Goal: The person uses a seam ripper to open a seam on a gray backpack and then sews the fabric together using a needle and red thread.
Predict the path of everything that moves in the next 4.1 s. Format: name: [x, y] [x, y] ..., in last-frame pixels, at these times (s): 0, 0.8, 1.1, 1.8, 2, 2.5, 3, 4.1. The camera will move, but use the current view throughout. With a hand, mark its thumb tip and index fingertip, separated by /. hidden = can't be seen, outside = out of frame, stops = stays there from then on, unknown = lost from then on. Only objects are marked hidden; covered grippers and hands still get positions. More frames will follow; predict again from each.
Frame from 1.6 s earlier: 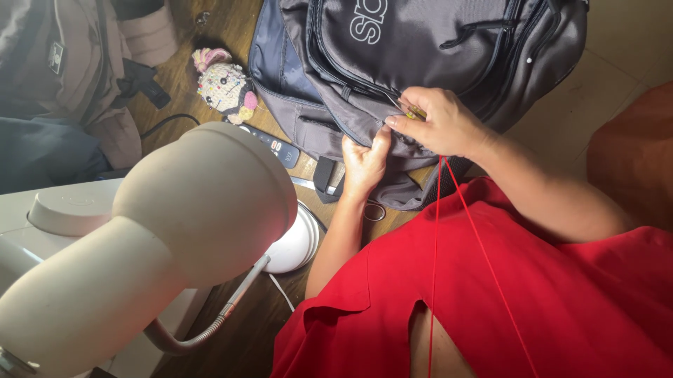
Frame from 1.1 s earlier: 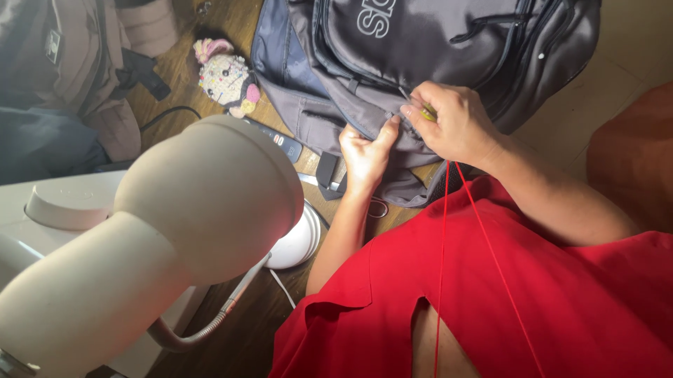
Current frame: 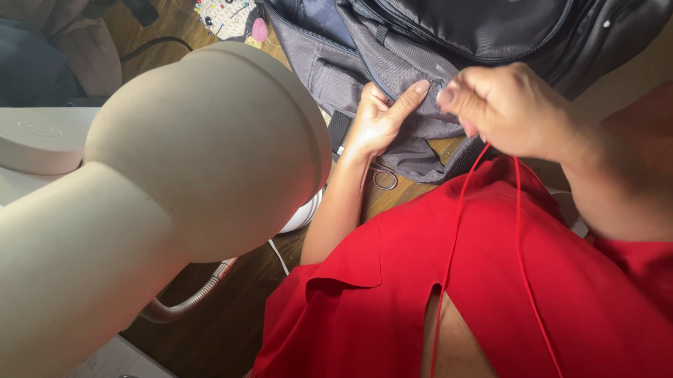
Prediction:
yellow thread snips on red cord: [465, 107] [457, 93] [455, 96] [455, 95] [452, 93] [452, 94] [453, 94] [463, 59]
left hand: [424, 86]/[430, 98] [426, 92]/[431, 99] [425, 91]/[432, 97] [427, 90]/[434, 90] [427, 88]/[435, 90] [428, 89]/[436, 88] [426, 90]/[432, 94] [413, 87]/[428, 66]
right hand: [444, 90]/[453, 114] [440, 78]/[447, 120] [434, 80]/[437, 118] [432, 77]/[438, 117] [429, 75]/[436, 113] [428, 75]/[438, 113] [426, 70]/[439, 111] [432, 54]/[451, 60]

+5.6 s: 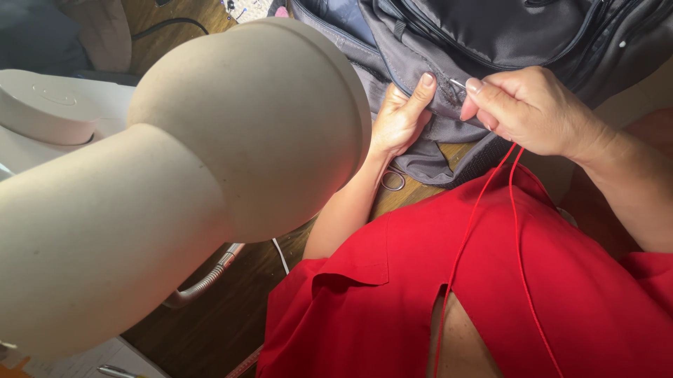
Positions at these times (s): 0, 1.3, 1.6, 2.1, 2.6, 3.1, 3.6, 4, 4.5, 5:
yellow thread snips on red cord: [488, 105] [491, 101] [487, 101] [492, 103] [487, 99] [504, 100] [488, 96] [491, 97] [498, 100] [489, 97]
left hand: [431, 77]/[451, 85] [446, 83]/[436, 103] [445, 84]/[437, 104] [445, 83]/[435, 105] [445, 85]/[438, 105] [442, 84]/[451, 97] [444, 85]/[445, 102] [444, 85]/[448, 98] [441, 83]/[451, 91] [441, 84]/[452, 87]
right hand: [472, 83]/[468, 121] [466, 79]/[470, 112] [463, 79]/[467, 113] [465, 77]/[471, 111] [463, 73]/[465, 107] [477, 80]/[477, 112] [462, 72]/[467, 107] [458, 74]/[472, 107] [468, 77]/[475, 111] [459, 71]/[469, 107]

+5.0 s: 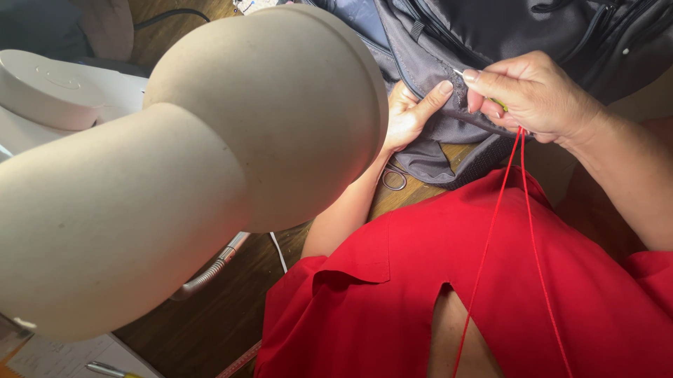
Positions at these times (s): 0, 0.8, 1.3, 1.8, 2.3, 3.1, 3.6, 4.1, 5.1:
gray Adidas backpack: [486, 45] [483, 43] [475, 37] [473, 33] [483, 39] stops
yellow thread snips on red cord: [494, 100] [499, 90] [482, 66] [494, 59] [483, 96] [474, 84] [478, 86] [472, 80] [477, 86]
left hand: [447, 86]/[457, 89] [444, 78]/[450, 88] [435, 70]/[445, 69] [436, 71]/[439, 78] [435, 73]/[442, 79] [437, 71]/[443, 70] [437, 69]/[443, 66] [438, 71]/[445, 74] [434, 69]/[443, 67]
right hand: [465, 74]/[474, 109] [478, 68]/[477, 90] [461, 55]/[472, 59] [473, 50]/[486, 53] [470, 75]/[463, 94] [453, 58]/[458, 98] [457, 59]/[460, 98] [453, 57]/[458, 95] [456, 61]/[462, 99]

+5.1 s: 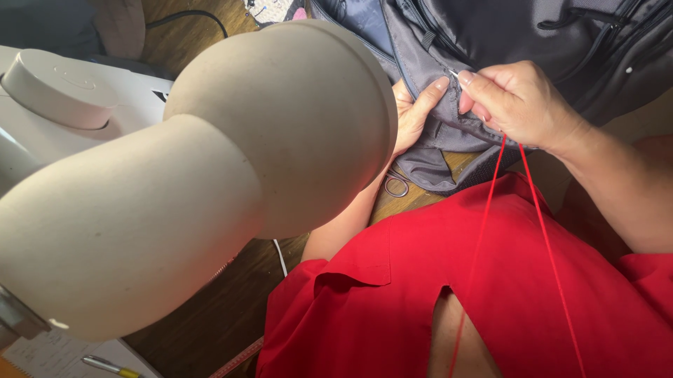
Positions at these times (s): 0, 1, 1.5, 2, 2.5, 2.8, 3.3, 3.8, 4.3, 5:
gray Adidas backpack: [490, 50] [488, 49] [471, 49] [469, 45] [499, 35] [499, 27] [493, 33] outside outside [507, 18]
yellow thread snips on red cord: [482, 101] [479, 97] [504, 69] [502, 68] [473, 195] [401, 291] [434, 338] [446, 99] [469, 98] [486, 119]
left hand: [440, 82]/[449, 81] [441, 79]/[402, 101] [432, 81]/[411, 111] [429, 79]/[434, 71] [429, 79]/[434, 87] [425, 73]/[428, 76] [421, 67]/[424, 70] [379, 73]/[410, 71] [425, 89]/[425, 71] [430, 80]/[424, 80]
right hand: [462, 75]/[467, 113] [458, 74]/[463, 109] [464, 75]/[478, 62] [477, 57]/[487, 62] [448, 185]/[454, 151] [435, 195]/[448, 164] [411, 177]/[432, 151] [422, 122]/[452, 92] [443, 111]/[451, 86] [463, 110]/[464, 111]

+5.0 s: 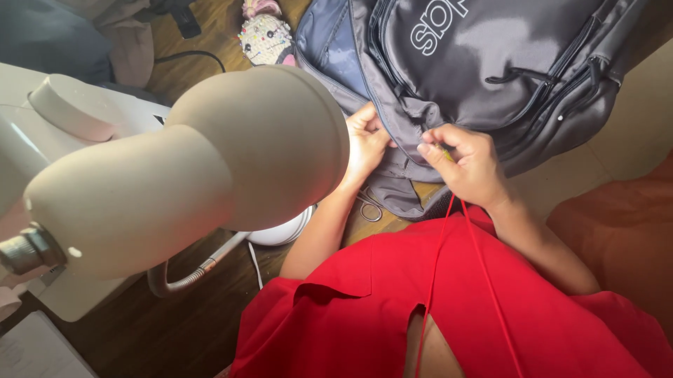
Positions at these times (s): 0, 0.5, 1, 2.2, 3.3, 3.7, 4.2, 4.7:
yellow thread snips on red cord: [443, 153] [427, 172] [430, 135] [436, 119] [435, 126] [430, 113] [430, 109] [473, 160]
left hand: [400, 120]/[395, 120] [380, 111]/[394, 110] [406, 114]/[403, 107] [395, 116]/[405, 108] [348, 141]/[359, 128] [347, 136]/[360, 121] [363, 121]/[376, 103] [385, 101]/[399, 80]
right hand: [424, 145]/[424, 146] [414, 161]/[408, 151] [416, 114]/[426, 152] [417, 94]/[424, 129] [418, 108]/[427, 120] [413, 91]/[417, 124] [408, 90]/[418, 121] [443, 168]/[445, 136]

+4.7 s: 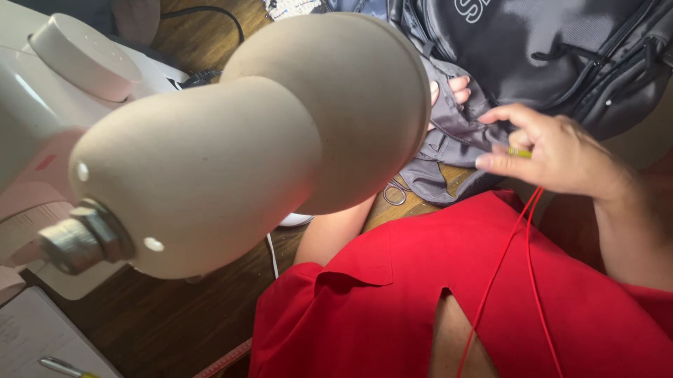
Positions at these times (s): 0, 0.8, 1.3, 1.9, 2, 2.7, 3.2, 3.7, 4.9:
gray Adidas backpack: [503, 61] [498, 72] [495, 73] [496, 71] [497, 69] [489, 79] [502, 90] [500, 90] [502, 84]
yellow thread snips on red cord: [515, 153] [482, 186] [482, 186] [482, 186] [482, 186] [482, 186] [502, 175] [507, 138] [503, 134]
left hand: [425, 85]/[439, 62] [425, 87]/[441, 77] [469, 117]/[465, 123] [459, 110]/[460, 120] [468, 118]/[468, 116] [472, 116]/[465, 128] [472, 122]/[453, 137] [473, 126]/[472, 130] [478, 126]/[468, 141]
right hand: [482, 161]/[484, 125] [485, 86]/[490, 89] [488, 74]/[492, 77] [472, 99]/[482, 99] [472, 95]/[480, 104] [496, 121]/[514, 123] [492, 179]/[491, 169] [501, 144]/[517, 148] [503, 118]/[493, 146]

